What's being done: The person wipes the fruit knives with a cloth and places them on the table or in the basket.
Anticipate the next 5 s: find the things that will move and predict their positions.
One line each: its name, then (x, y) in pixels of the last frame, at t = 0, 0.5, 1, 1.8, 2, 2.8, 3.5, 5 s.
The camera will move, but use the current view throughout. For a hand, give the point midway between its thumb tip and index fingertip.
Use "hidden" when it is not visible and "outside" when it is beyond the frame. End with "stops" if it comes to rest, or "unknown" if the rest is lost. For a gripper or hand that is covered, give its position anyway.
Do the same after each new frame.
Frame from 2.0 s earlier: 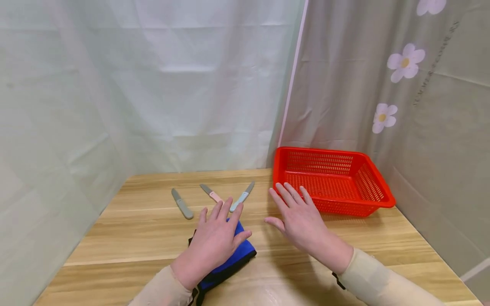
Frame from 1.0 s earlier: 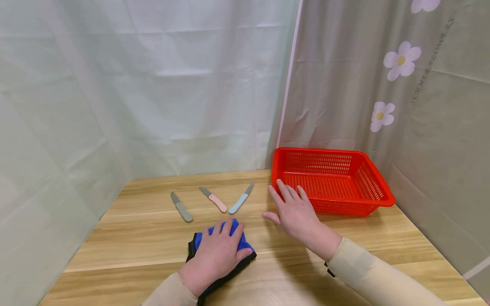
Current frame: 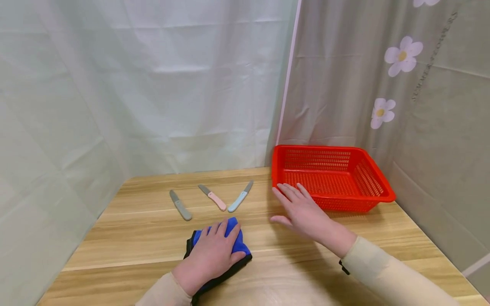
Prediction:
blue cloth with black edge: (219, 255) (218, 255) (216, 255) (211, 252) (211, 253) (210, 252) (204, 248) (193, 234)
left hand: (235, 240) (234, 244) (232, 249) (230, 230) (232, 233) (232, 239) (226, 238) (210, 223)
right hand: (264, 205) (272, 206) (278, 206) (268, 199) (258, 201) (238, 210) (233, 206) (224, 207)

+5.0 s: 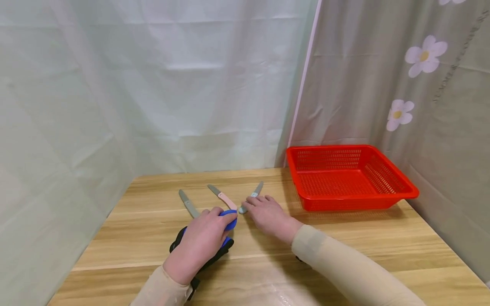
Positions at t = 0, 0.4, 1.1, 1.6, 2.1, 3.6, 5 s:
blue cloth with black edge: (211, 240) (211, 240) (212, 240) (212, 238) (215, 231) (235, 223) (225, 219)
light blue fruit knife: (253, 196) (255, 197) (263, 194) (262, 198) (263, 201) (270, 203) (273, 201)
left hand: (224, 226) (224, 225) (226, 225) (225, 223) (227, 214) (249, 208) (236, 204)
right hand: (237, 210) (241, 212) (255, 203) (262, 202) (265, 208) (268, 208) (270, 207)

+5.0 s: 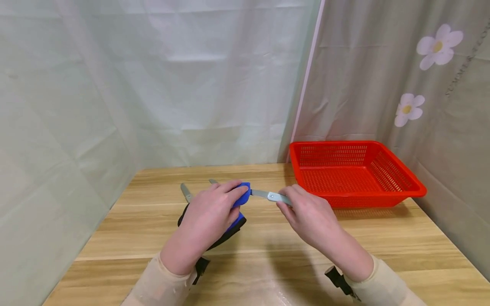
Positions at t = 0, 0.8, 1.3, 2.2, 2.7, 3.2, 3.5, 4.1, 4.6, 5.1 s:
blue cloth with black edge: (224, 215) (218, 210) (235, 220) (233, 220) (229, 217) (222, 213) (218, 211) (217, 211) (221, 212) (225, 213)
left hand: (235, 199) (231, 193) (249, 205) (248, 206) (242, 201) (235, 197) (231, 194) (230, 191) (232, 193) (236, 195)

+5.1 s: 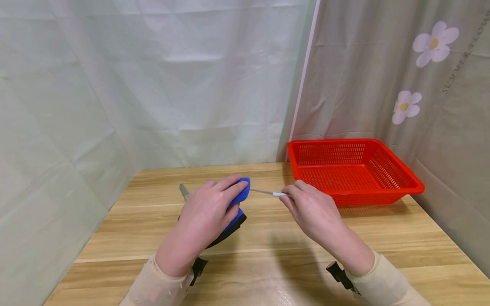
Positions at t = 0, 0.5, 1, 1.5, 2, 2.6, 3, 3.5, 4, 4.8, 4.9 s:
blue cloth with black edge: (223, 212) (229, 217) (239, 223) (238, 224) (233, 221) (226, 216) (220, 214) (219, 212) (237, 221) stops
left hand: (234, 194) (243, 200) (254, 210) (253, 211) (248, 207) (239, 201) (232, 196) (232, 195) (252, 207) stops

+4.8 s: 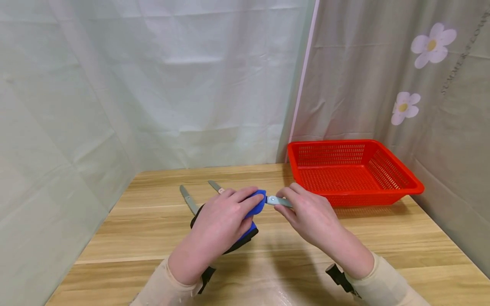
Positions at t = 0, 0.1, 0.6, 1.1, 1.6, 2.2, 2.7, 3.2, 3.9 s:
blue cloth with black edge: (235, 222) (234, 221) (229, 218) (223, 216) (218, 212) (221, 211) (222, 215) (222, 217) (225, 225)
light blue fruit knife: (273, 200) (273, 200) (273, 200) (273, 199) (274, 199) (284, 189) (305, 176) (316, 170) (314, 162)
left hand: (250, 209) (249, 208) (243, 204) (237, 199) (231, 196) (231, 193) (233, 197) (233, 198) (236, 205)
right hand: (267, 207) (267, 206) (268, 206) (268, 205) (269, 206) (280, 196) (303, 183) (314, 178) (313, 172)

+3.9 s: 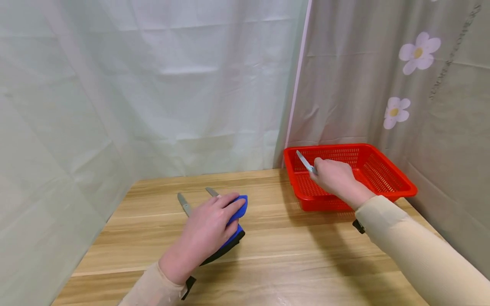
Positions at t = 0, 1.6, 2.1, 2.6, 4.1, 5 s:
blue cloth with black edge: (223, 230) (216, 236) (214, 236) (209, 236) (186, 244) (175, 245)
light blue fruit knife: (309, 167) (304, 183) (304, 185) stops
left hand: (233, 210) (227, 216) (225, 216) (220, 217) (194, 221) (183, 222)
right hand: (309, 176) (302, 193) (302, 196) (302, 195) (232, 192) (215, 206)

